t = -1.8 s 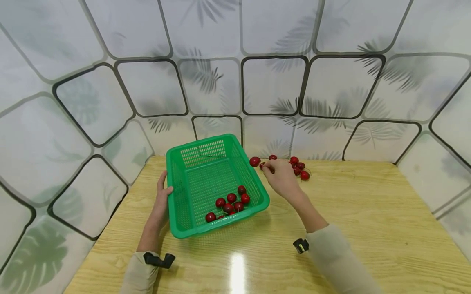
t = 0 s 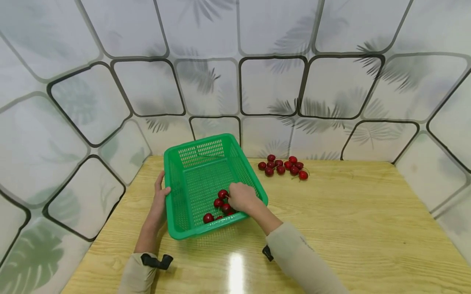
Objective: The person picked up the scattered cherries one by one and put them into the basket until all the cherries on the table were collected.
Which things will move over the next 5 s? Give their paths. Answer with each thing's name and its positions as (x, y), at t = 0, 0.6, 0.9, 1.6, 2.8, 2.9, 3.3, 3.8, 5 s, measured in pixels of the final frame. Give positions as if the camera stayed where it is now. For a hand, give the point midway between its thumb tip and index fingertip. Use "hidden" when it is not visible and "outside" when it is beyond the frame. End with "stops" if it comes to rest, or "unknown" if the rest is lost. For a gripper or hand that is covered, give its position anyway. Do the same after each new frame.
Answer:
red cherry: (303, 175) (303, 175) (303, 175) (303, 175) hidden hidden hidden hidden (226, 182)
right hand: (234, 199) (233, 200) (230, 197) (263, 164) (298, 182) (299, 182) (303, 182) (304, 178) (231, 189)

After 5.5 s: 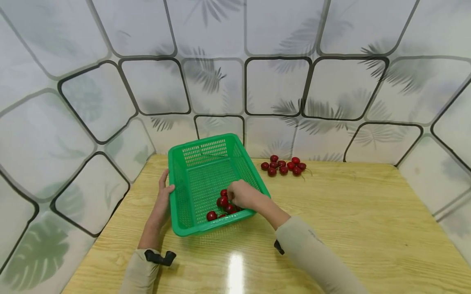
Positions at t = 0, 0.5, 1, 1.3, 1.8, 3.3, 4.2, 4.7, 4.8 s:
red cherry: (224, 201) (222, 210) (220, 211) stops
right hand: (233, 201) (229, 208) (227, 207) (227, 211) (226, 213) (299, 168) (302, 179) (305, 180) (306, 182)

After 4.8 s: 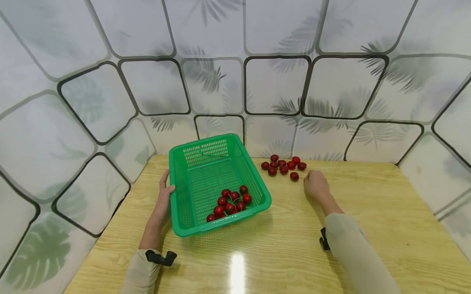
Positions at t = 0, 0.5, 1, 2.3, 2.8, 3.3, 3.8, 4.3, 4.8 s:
red cherry: (294, 176) (293, 174) (282, 170) (226, 178) (215, 195) (211, 204) (209, 209) stops
right hand: (306, 181) (306, 180) (284, 172) (236, 188) (221, 200) (221, 203) (220, 202) (219, 201) (223, 181)

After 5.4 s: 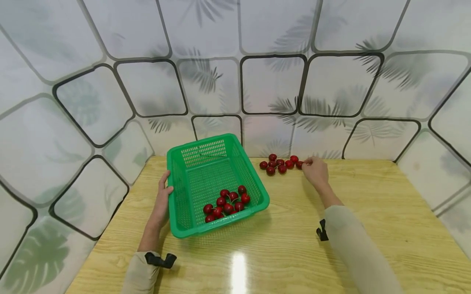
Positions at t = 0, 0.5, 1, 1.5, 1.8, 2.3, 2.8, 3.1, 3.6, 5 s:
red cherry: (300, 165) (300, 165) (301, 166) (296, 161) (283, 154) (247, 162) (215, 189) (210, 196) (207, 199) (212, 203)
right hand: (304, 164) (310, 168) (308, 174) (299, 169) (287, 164) (254, 172) (225, 195) (222, 199) (218, 204) (227, 201)

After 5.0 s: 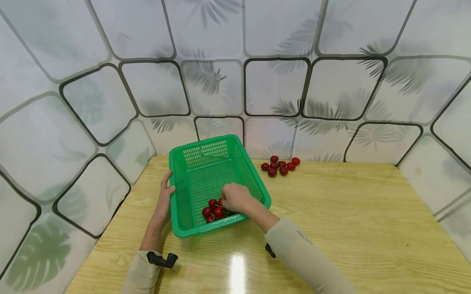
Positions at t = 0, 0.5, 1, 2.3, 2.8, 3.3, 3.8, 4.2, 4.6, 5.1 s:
red cherry: (283, 171) (283, 171) hidden (287, 170) (282, 160) (240, 165) (207, 197) (204, 203) stops
right hand: (228, 202) (228, 176) (277, 171) (287, 183) (280, 167) (241, 176) (213, 205) (212, 209) (212, 207) (210, 205)

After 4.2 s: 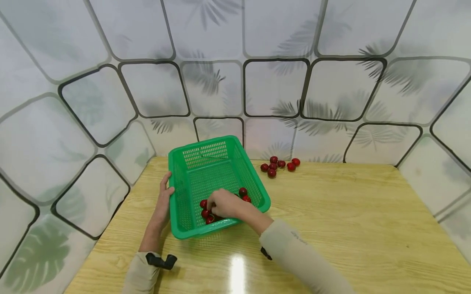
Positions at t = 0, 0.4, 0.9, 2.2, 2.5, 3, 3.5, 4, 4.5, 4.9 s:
red cherry: (272, 173) (272, 173) (272, 173) (272, 173) (272, 173) (272, 173) (274, 173) (276, 175) (271, 162) (241, 167)
right hand: (211, 210) (211, 208) (210, 206) (280, 165) (283, 170) (280, 170) (280, 173) (283, 179) (277, 167) (247, 169)

